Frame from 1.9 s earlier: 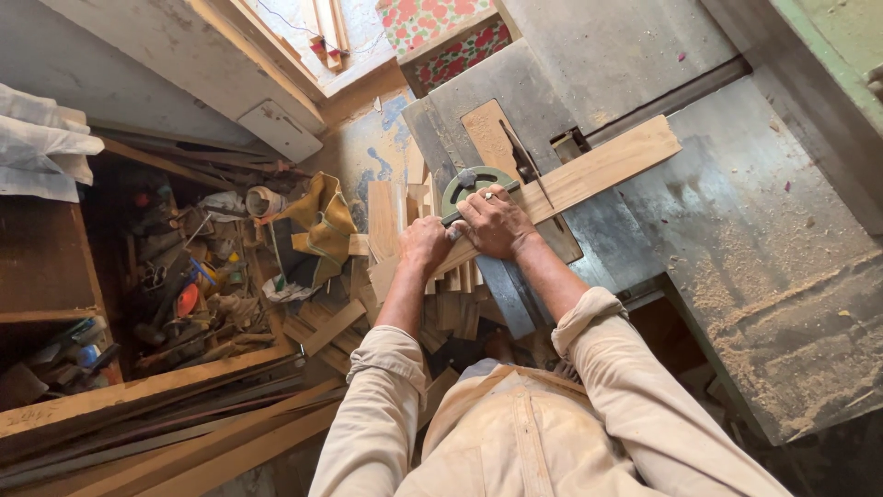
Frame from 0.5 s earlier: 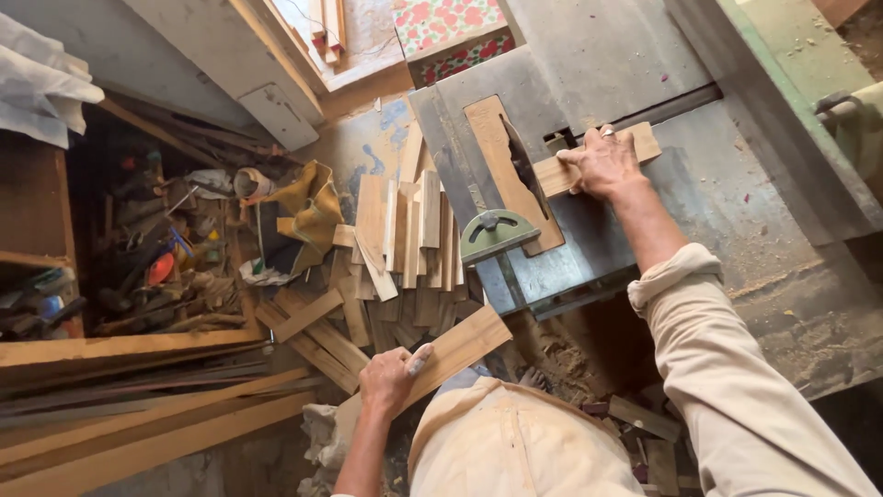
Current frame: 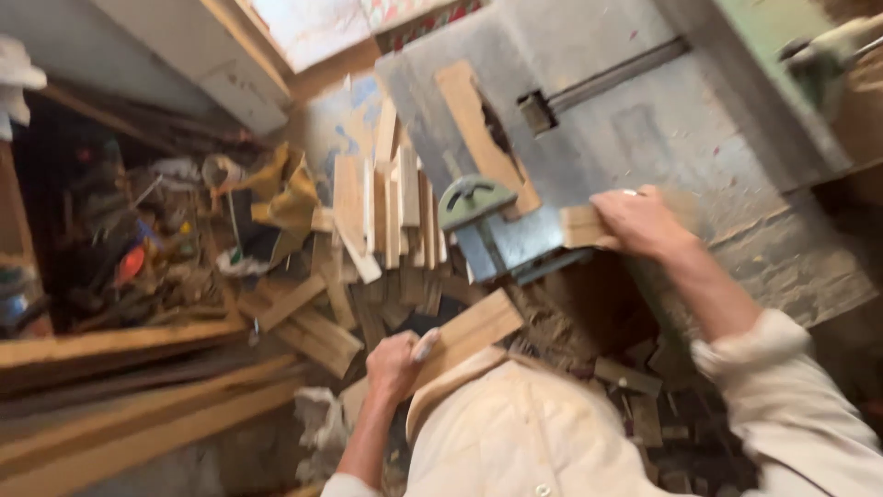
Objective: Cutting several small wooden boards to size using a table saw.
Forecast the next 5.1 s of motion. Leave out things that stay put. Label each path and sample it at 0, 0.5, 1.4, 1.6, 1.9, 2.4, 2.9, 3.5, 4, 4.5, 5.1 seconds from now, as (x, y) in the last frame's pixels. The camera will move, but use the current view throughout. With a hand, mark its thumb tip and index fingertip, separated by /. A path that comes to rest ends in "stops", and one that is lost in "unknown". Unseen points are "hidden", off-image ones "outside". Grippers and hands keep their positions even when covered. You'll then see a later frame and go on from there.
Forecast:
green miter gauge: (475, 200) (475, 200) (477, 223) (479, 228) (478, 226) (474, 230) (476, 222) (479, 223) (484, 216) stops
light wooden board: (439, 353) (441, 277) (463, 277) (469, 282) (466, 278) (463, 277) (468, 270) (467, 271) (464, 293) stops
left hand: (435, 339)/(418, 352) (443, 306)/(438, 280) (452, 297)/(463, 311) (443, 295)/(431, 289) (446, 273)/(433, 271) (445, 266)/(433, 269) (448, 265)/(435, 269) (451, 268)/(434, 271) (453, 282)/(431, 291) (461, 282)/(431, 294) (462, 281)/(431, 293)
right hand: (604, 250)/(595, 210) (598, 389)/(603, 362) (442, 279)/(445, 249) (445, 280)/(448, 255) (445, 273)/(449, 249) (445, 266)/(451, 245) (450, 257)/(453, 246) (451, 257)/(455, 246) (456, 311)/(470, 266) (502, 305)/(519, 270) (543, 300)/(558, 275)

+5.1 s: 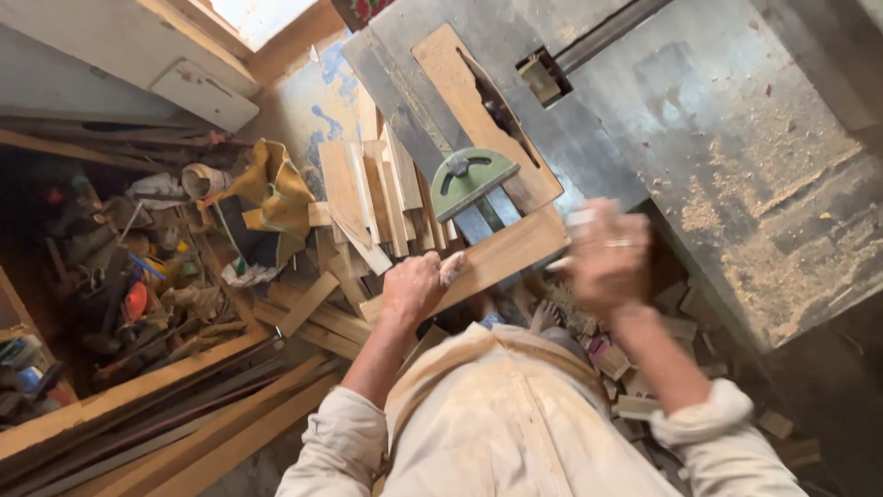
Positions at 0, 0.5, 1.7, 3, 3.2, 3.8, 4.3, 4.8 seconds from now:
light wooden board: (466, 268) (463, 262) (466, 234) stops
left hand: (463, 254)/(434, 273) (463, 252)/(434, 270) (450, 228)/(434, 239) (449, 222)/(430, 236) (450, 221)/(430, 235) (451, 226)/(433, 239) stops
right hand: (557, 254)/(568, 222) (540, 258)/(563, 234) (446, 233)/(449, 213) (442, 219)/(455, 211) (443, 218)/(454, 210) (446, 221)/(456, 214) (448, 229)/(455, 220) (447, 228)/(454, 220)

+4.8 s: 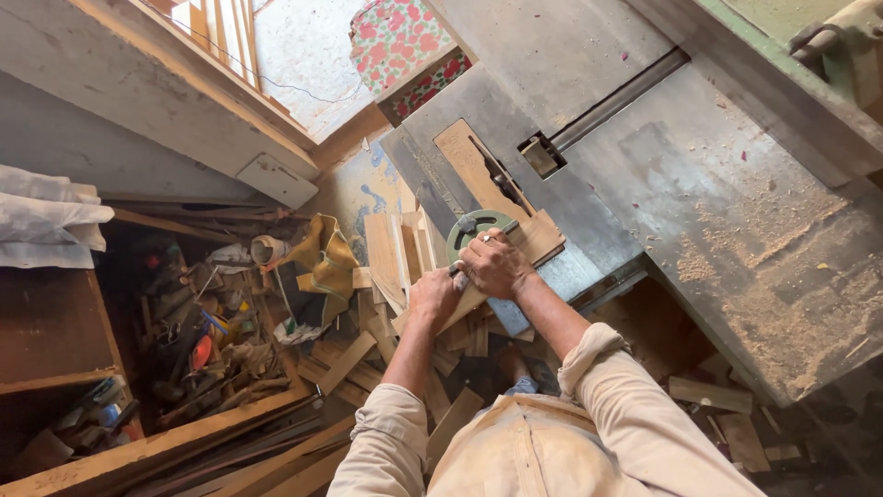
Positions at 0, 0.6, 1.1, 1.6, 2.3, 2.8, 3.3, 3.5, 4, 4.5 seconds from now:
green miter gauge: (480, 229) (477, 229) (477, 227) (476, 223) (474, 220) (474, 217) (473, 214) (472, 214) (472, 210) (480, 226)
light wooden board: (477, 273) (476, 273) (475, 269) (475, 264) (474, 259) (474, 254) (474, 251) (474, 250) (471, 246) (476, 276)
left hand: (466, 273)/(452, 283) (464, 270)/(449, 281) (464, 267)/(447, 280) (462, 265)/(446, 278) (462, 262)/(446, 275) (461, 261)/(442, 276) (459, 258)/(442, 273) (459, 257)/(441, 272) (458, 253)/(440, 268) (470, 268)/(454, 281)
right hand: (459, 265)/(466, 259) (456, 262)/(465, 257) (455, 259)/(465, 254) (455, 257)/(463, 253) (453, 253)/(463, 251) (453, 251)/(460, 247) (451, 248)/(460, 244) (451, 248)/(460, 244) (450, 243)/(457, 239) (460, 259)/(468, 254)

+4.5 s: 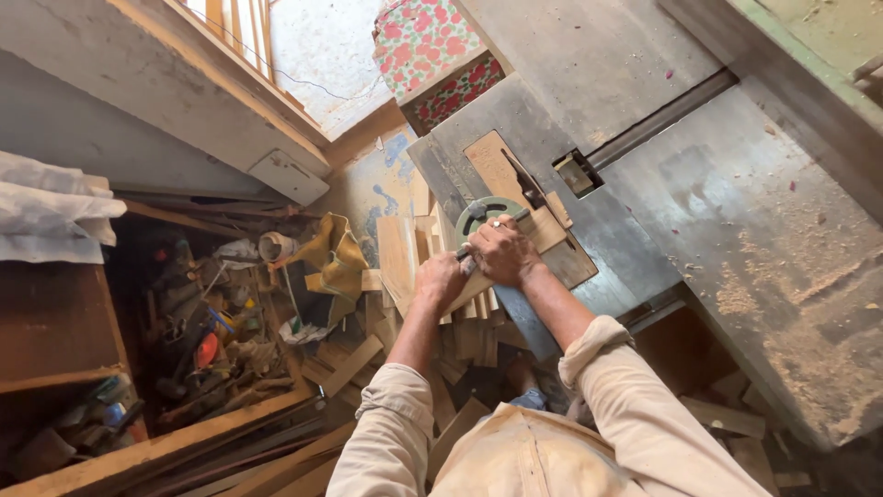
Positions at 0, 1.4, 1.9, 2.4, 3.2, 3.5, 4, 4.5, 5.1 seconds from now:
green miter gauge: (488, 217) (523, 310) stops
light wooden board: (486, 262) (717, 129) (614, 146) (689, 434) (431, 288) (431, 288) (431, 288) (431, 288) hidden
short flat wooden board: (350, 366) (350, 366) (350, 366) (350, 366) (350, 366) (350, 366) (350, 366) (350, 366) (418, 382)
left hand: (475, 259)/(457, 270) (549, 441)/(537, 442) (492, 493)/outside (492, 464)/(485, 471) outside outside outside outside (484, 490)/outside
right hand: (466, 247)/(475, 244) (798, 126)/(831, 100) (658, 147)/(667, 115) (688, 432)/(683, 394) (461, 359)/(468, 360) (479, 458)/(487, 459) (523, 419)/(529, 418) (469, 472)/(469, 459) (431, 417)/(397, 400)

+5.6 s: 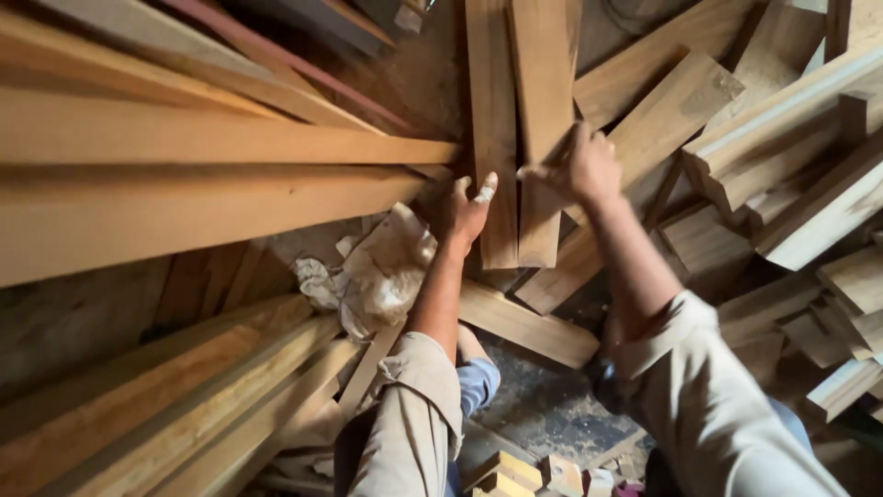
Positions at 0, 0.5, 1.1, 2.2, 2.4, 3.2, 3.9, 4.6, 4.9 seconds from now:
short flat wooden board: (544, 76) (512, 142) (510, 135) (615, 409) outside outside outside outside outside
bundle of long wooden planks: (516, 124) (487, 131) (503, 119) (550, 418) outside outside outside outside outside
left hand: (494, 176)/(465, 175) (480, 190)/(461, 198) (474, 175)/(479, 176) (584, 404)/(574, 404) outside outside outside outside outside
right hand: (534, 171)/(583, 122) (510, 179)/(535, 160) (523, 153)/(548, 146) (619, 442)/(591, 401) outside outside outside outside outside

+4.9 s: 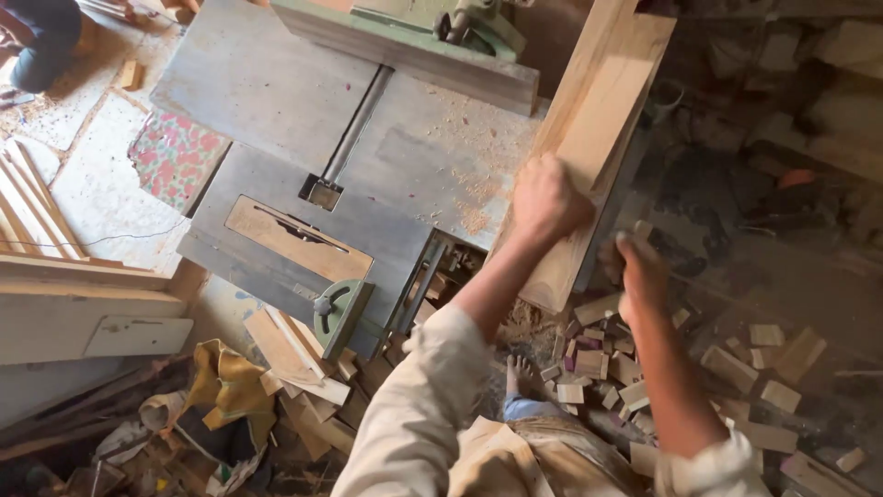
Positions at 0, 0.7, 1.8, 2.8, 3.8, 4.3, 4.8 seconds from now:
green miter gauge: (339, 315) (339, 315) (339, 315) (325, 359) stops
short flat wooden board: (600, 124) (572, 391) outside (309, 440) (305, 441) (307, 440) (308, 433)
left hand: (580, 194)/(553, 167) outside/(411, 443) outside (292, 463)/(285, 467) (297, 438)/(293, 457) (298, 435)/(291, 453) (296, 429)/(291, 449)
right hand: (622, 236)/(614, 236) (533, 407)/(541, 387) outside/(316, 488) (278, 444)/(284, 431) (273, 440)/(286, 428) stops

